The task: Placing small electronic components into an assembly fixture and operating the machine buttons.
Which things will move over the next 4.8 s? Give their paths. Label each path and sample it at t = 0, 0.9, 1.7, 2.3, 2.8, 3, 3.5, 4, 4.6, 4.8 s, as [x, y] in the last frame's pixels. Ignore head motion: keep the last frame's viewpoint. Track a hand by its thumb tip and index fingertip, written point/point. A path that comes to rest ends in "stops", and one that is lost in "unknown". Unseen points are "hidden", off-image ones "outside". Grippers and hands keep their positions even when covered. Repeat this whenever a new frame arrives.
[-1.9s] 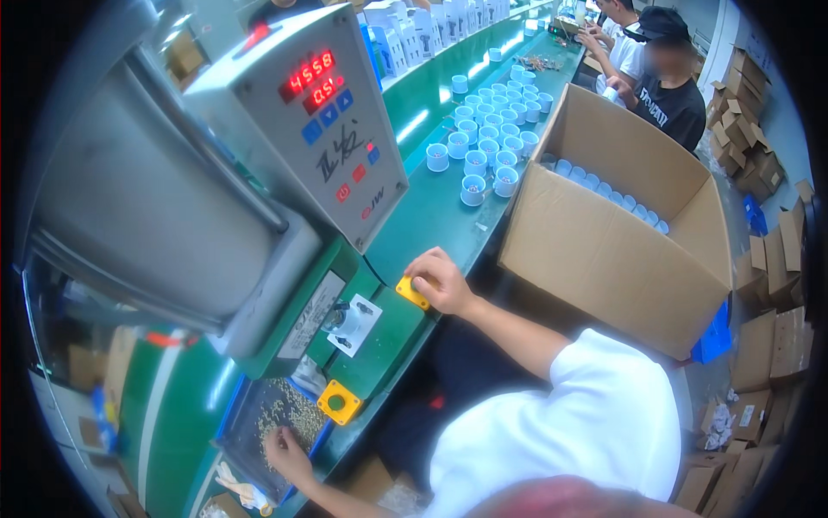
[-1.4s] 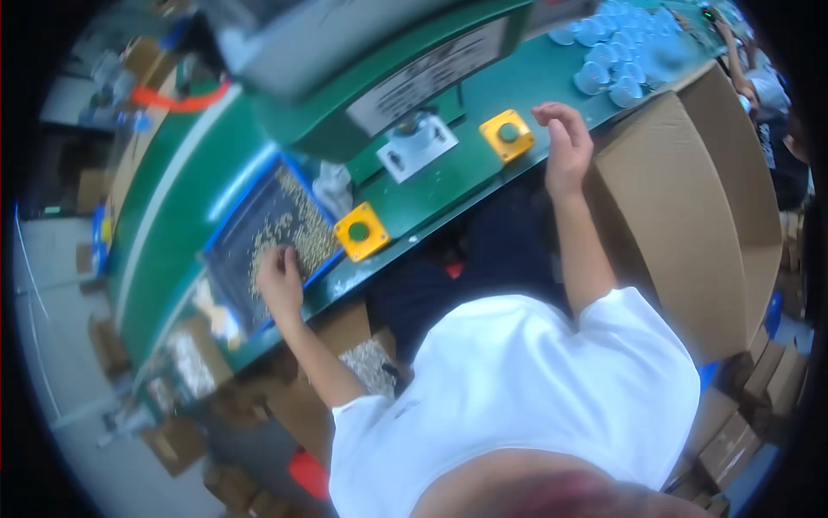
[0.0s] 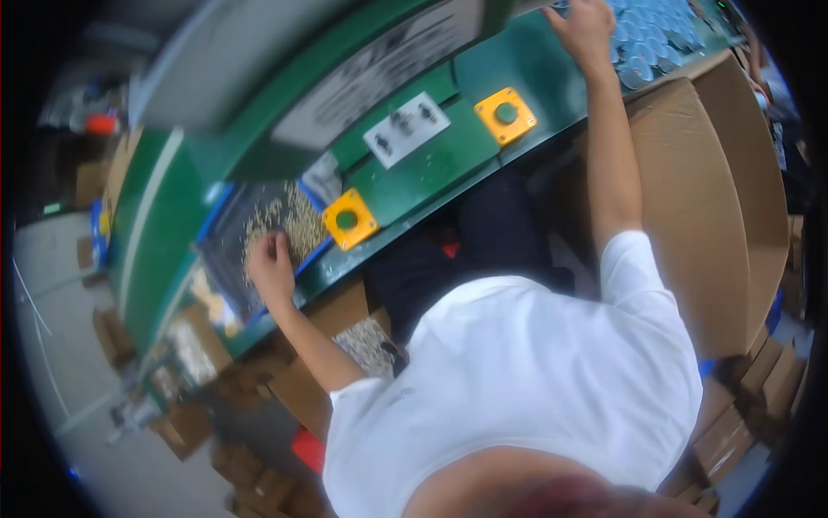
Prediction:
left hand: [280, 236]/[276, 236] [280, 240]/[276, 238] [352, 231]/[348, 227] [371, 189]/[365, 183] [377, 181]/[372, 174] [376, 183]/[371, 176] [369, 108]/[358, 102] [385, 105]/[372, 94] [354, 220]/[346, 215] [307, 212]/[301, 205]
right hand: [554, 11]/outside [407, 128]/[422, 78] [504, 128]/[503, 115] [523, 111]/[519, 95] [525, 113]/[517, 107] [520, 114]/[514, 109] [512, 116]/[508, 114] [510, 118]/[506, 115] [506, 134]/[506, 112] [507, 132]/[510, 114]

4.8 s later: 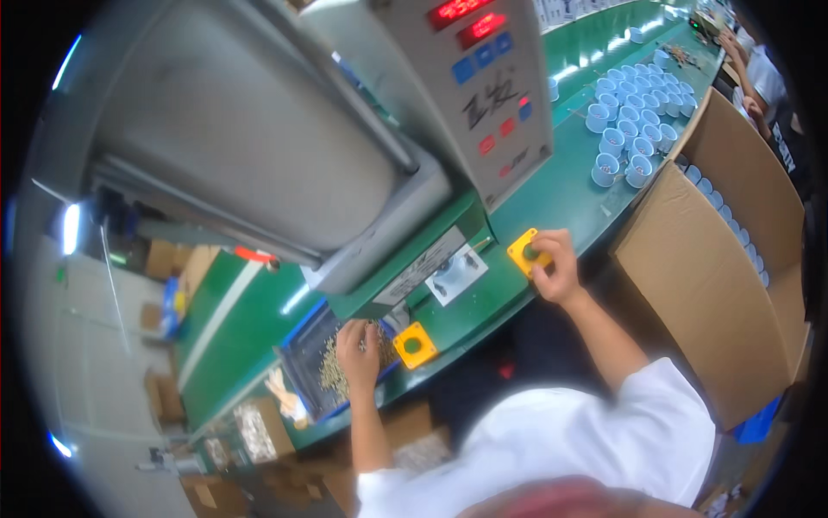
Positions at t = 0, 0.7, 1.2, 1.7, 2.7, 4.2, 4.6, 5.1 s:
light blue plastic cup housing: hidden hidden hidden hidden hidden hidden [522, 104] [531, 83]
left hand: [380, 332]/[375, 325] [350, 360]/[350, 357] [346, 357]/[345, 353] [346, 357]/[344, 354] [344, 361]/[342, 359] [344, 359]/[341, 359] [339, 359]/[336, 359] [338, 363]/[336, 365]
right hand: [538, 261]/[538, 245] [541, 244]/[539, 234] [442, 274]/[442, 232] [502, 128]/[513, 103] [609, 99]/[622, 91] [504, 127]/[510, 112] [491, 107]/[495, 88] [503, 92]/[503, 80]

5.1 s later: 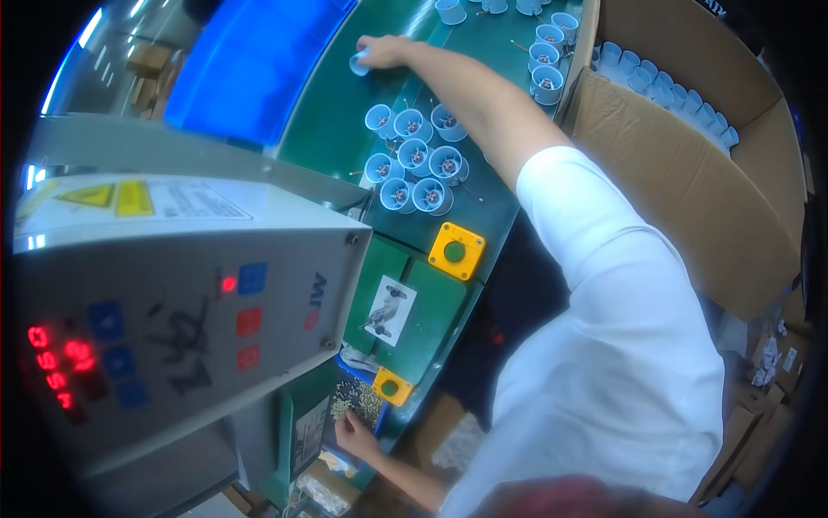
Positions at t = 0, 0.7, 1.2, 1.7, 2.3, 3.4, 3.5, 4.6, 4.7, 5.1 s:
light blue plastic cup housing: [361, 62] [384, 41] stops
light blue plastic cup housing: hidden hidden [450, 20] [450, 29] [431, 80] [431, 80] [431, 80] hidden hidden hidden
light blue plastic cup housing: hidden hidden hidden hidden hidden [545, 16] [549, 16] [455, 57] [448, 68] [448, 68]
left hand: [349, 413]/[348, 414] [350, 420]/[349, 421] [351, 417]/[350, 420] [349, 419]/[348, 423] [362, 424]/[362, 427] [350, 419]/[347, 421] stops
right hand: [358, 69]/[353, 56] [379, 31]/[382, 21] outside [443, 27]/[448, 15] outside [528, 9]/[532, 1] [530, 12]/[535, 5] [461, 39]/[461, 38] [465, 27]/[465, 32] [503, 31]/[520, 33]

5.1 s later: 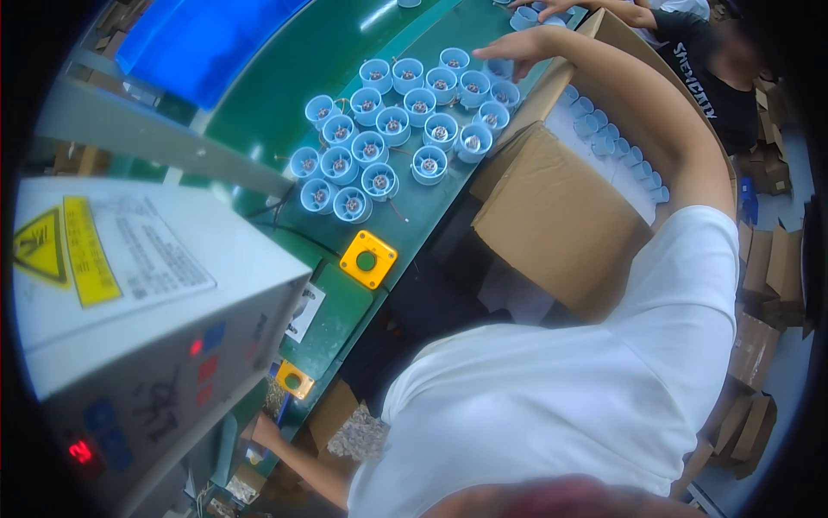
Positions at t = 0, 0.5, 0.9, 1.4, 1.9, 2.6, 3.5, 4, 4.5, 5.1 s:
light blue plastic cup housing: hidden [552, 34] [552, 34] [547, 42] [517, 89] [517, 89] [523, 47] [323, 279] [274, 328] [281, 330]
light blue plastic cup housing: hidden [525, 28] [525, 28] [528, 22] [454, 51] [454, 51] hidden hidden hidden hidden
light blue plastic cup housing: hidden outside outside outside outside [456, 28] hidden hidden hidden hidden
left hand: [248, 404]/[246, 405] [252, 407]/[251, 408] [251, 408]/[248, 408] [251, 404]/[245, 403] [246, 402]/[235, 405] [255, 402]/[244, 402] [246, 383]/[243, 382] [263, 387]/[258, 383] [261, 398]/[258, 394] [297, 374]/[291, 371]
right hand: [476, 51]/[491, 55] [535, 4]/outside [528, 25]/[527, 12] [529, 27]/[529, 11] [488, 3]/outside [489, 37]/[475, 23] [516, 41]/[509, 23] [340, 284]/[310, 232] [286, 323]/[265, 285] [287, 319]/[272, 278]

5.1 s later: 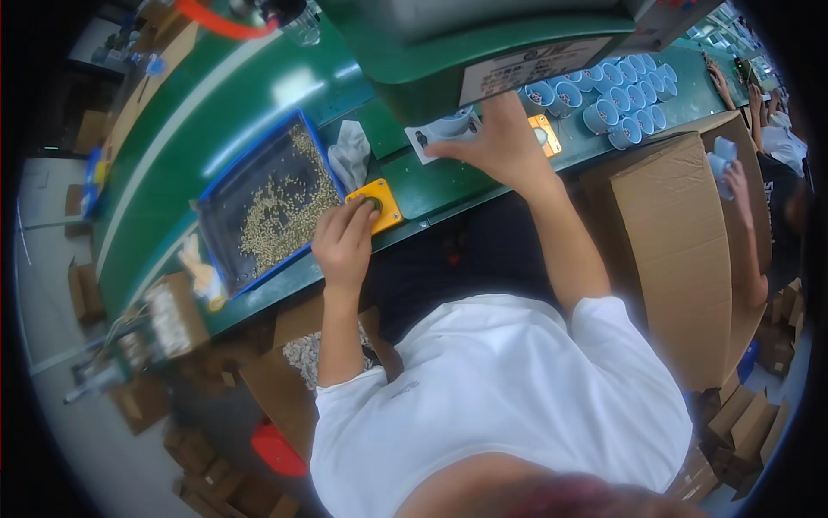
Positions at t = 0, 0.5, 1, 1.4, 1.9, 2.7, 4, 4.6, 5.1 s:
light blue plastic cup housing: [448, 126] [454, 117] [454, 117] [454, 117] [454, 117] [454, 117] [454, 117] [454, 117] [457, 104]
left hand: [368, 213]/[364, 206] [371, 210]/[367, 204] [391, 171]/[390, 159] [387, 177]/[383, 169] [422, 119]/[412, 110] [453, 97]/[446, 75] [331, 217]/[322, 206] [322, 225]/[318, 219] [311, 218]/[308, 215]
right hand: [439, 132]/[463, 85] [540, 137]/[538, 130] [540, 138]/[535, 130] [537, 142]/[532, 132] [541, 138]/[539, 127] [549, 140]/[541, 135] [550, 152]/[558, 130] [509, 136]/[532, 91] [442, 133]/[473, 75]

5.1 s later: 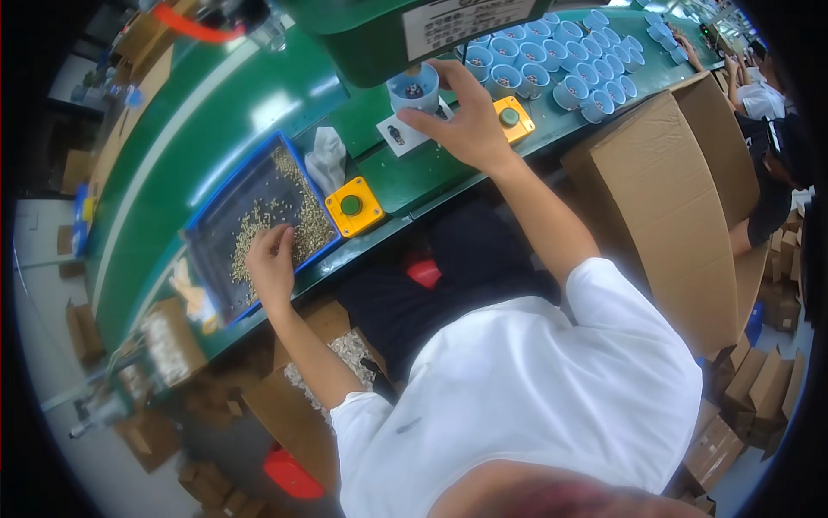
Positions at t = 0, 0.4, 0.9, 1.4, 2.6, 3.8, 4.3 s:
light blue plastic cup housing: [414, 91] [529, 42] hidden hidden hidden hidden hidden
light blue plastic cup housing: hidden hidden hidden [536, 33] [414, 102] stops
left hand: [290, 231]/[287, 228] [287, 233]/[284, 231] [287, 236]/[284, 231] [284, 241]/[279, 236] [365, 210]/[358, 204] [327, 201]/[321, 196] [376, 99]/[366, 94]
right hand: [405, 124]/[428, 64] [506, 42]/[541, 21] outside [546, 24]/[542, 19] [509, 108]/[508, 102] [518, 114]/[516, 102] [510, 116]/[511, 106]

